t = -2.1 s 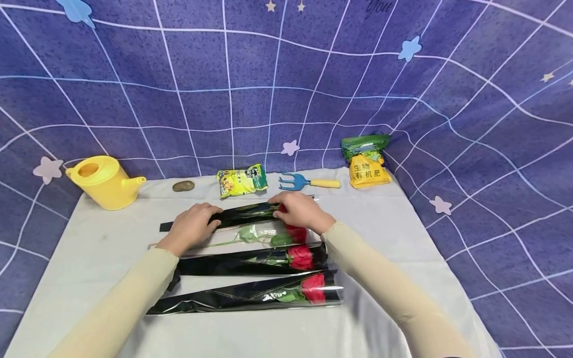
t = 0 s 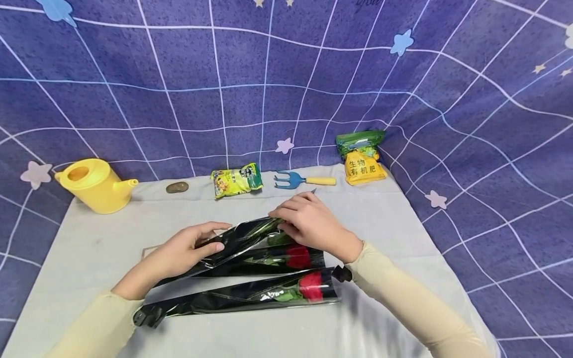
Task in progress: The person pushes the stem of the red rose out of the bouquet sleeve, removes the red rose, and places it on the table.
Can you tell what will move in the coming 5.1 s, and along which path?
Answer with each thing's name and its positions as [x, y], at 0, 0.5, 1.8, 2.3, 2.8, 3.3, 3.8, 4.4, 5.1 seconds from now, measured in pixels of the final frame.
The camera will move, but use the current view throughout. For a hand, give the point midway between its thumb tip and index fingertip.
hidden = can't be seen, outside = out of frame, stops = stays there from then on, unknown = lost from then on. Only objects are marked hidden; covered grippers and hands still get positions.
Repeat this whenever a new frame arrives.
black bouquet sleeve: [246, 236] [246, 214] [255, 225] [256, 228] [254, 226] [256, 227] [257, 226] [257, 231] [257, 232]
red rose with thin stem: [265, 228] [270, 200] [286, 202] [289, 207] [299, 197] [303, 197] [306, 196] [312, 198] [302, 202]
left hand: [222, 236] [218, 219] [242, 239] [243, 238] [233, 237] [238, 238] [242, 235] [241, 238] [239, 233]
right hand: [268, 221] [269, 224] [270, 211] [262, 219] [278, 208] [273, 209] [264, 216] [269, 216] [269, 218]

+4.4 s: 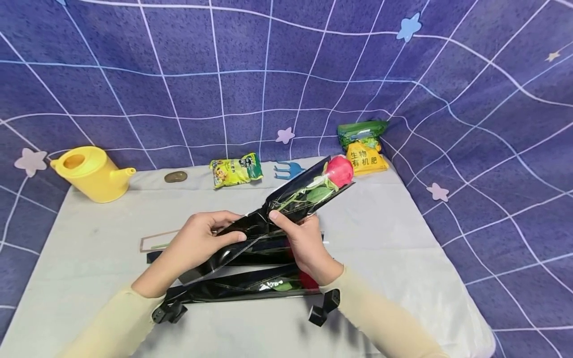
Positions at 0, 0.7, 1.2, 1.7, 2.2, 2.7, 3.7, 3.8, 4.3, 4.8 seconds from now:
red rose with thin stem: [312, 190] [302, 194] [312, 184] [310, 182] [307, 179] [302, 176] [308, 179] [305, 179] [302, 185] [308, 187]
right hand: [269, 208] [269, 209] [277, 203] [283, 193] [278, 193] [261, 207] [270, 199] [269, 200] [286, 187] [267, 203]

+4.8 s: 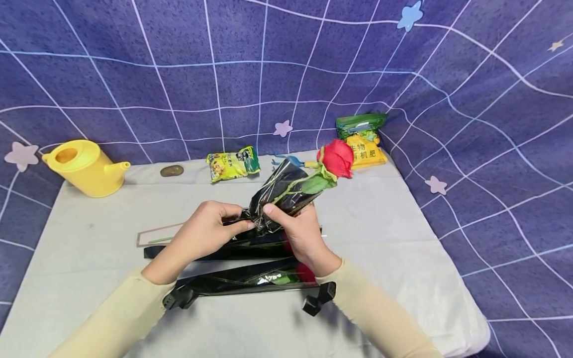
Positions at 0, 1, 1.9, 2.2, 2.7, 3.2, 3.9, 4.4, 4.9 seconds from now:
black bouquet sleeve: [255, 216] [253, 219] [255, 220] [254, 219] [252, 220] [251, 228] [251, 235] [247, 253] [246, 255]
red rose with thin stem: [306, 182] [305, 181] [323, 178] [317, 184] [311, 188] [313, 191] [320, 196] [365, 200] [380, 210]
left hand: [238, 229] [235, 224] [231, 229] [247, 230] [233, 232] [235, 234] [229, 247] [226, 264] [229, 265]
right hand: [264, 198] [274, 192] [286, 184] [275, 194] [309, 195] [305, 188] [312, 189] [364, 186] [371, 195]

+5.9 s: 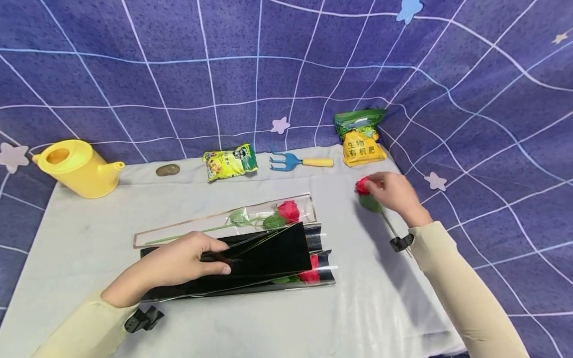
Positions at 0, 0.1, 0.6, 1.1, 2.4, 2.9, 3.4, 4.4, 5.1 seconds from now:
black bouquet sleeve: [244, 259] [248, 258] [241, 230] [241, 181] [218, 198] stops
red rose with two leaves: [257, 219] [257, 219] [257, 219] [257, 219] [257, 219] [256, 218] [256, 217] [264, 203] [267, 191]
left hand: [226, 264] [228, 263] [208, 240] [165, 195] [203, 213] [214, 229] [210, 231] [203, 207] [206, 227]
right hand: [358, 184] [335, 192] [291, 201] [294, 167] [275, 186] [268, 217] [268, 215] [282, 195] [291, 179]

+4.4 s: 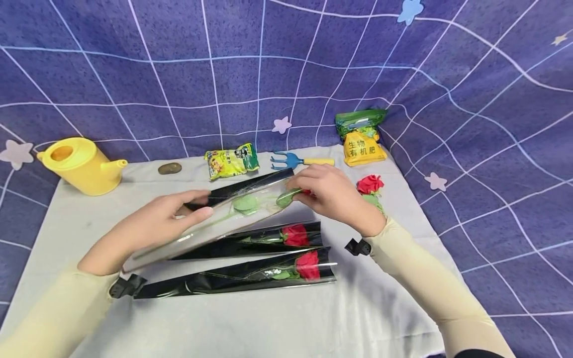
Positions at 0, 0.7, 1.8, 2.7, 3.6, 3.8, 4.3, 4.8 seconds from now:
clear gold-edged bouquet sleeve: [227, 217] [236, 207] [268, 185] [275, 179] [283, 179] [278, 180] [269, 182] [266, 192]
red rose with two leaves: [266, 200] [268, 189] [306, 160] [314, 157] [321, 145] [318, 147] [312, 150] [319, 156]
left hand: [205, 204] [208, 224] [218, 229] [232, 234] [236, 229] [232, 228] stops
right hand: [283, 193] [292, 177] [278, 174] [264, 191] [283, 172] [291, 162] [274, 174] [270, 185]

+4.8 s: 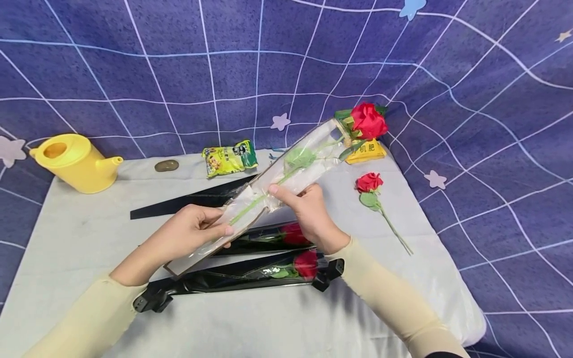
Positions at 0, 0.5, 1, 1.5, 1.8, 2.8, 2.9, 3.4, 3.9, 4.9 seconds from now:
clear gold-edged bouquet sleeve: [265, 193] [265, 188] [262, 186] [258, 193] [251, 202] [252, 204] [251, 204] [255, 204] [248, 205] [246, 221]
red rose with two leaves: [319, 154] [328, 149] [326, 146] [318, 152] [317, 152] [337, 150] [337, 150] [336, 154] [322, 162] [323, 169]
left hand: [227, 230] [220, 230] [226, 222] [222, 226] [225, 224] [225, 223] [229, 218] [234, 219] [218, 227] [217, 239]
right hand: [268, 183] [280, 173] [290, 164] [289, 164] [269, 180] [283, 171] [282, 172] [281, 182] [332, 168] [337, 161]

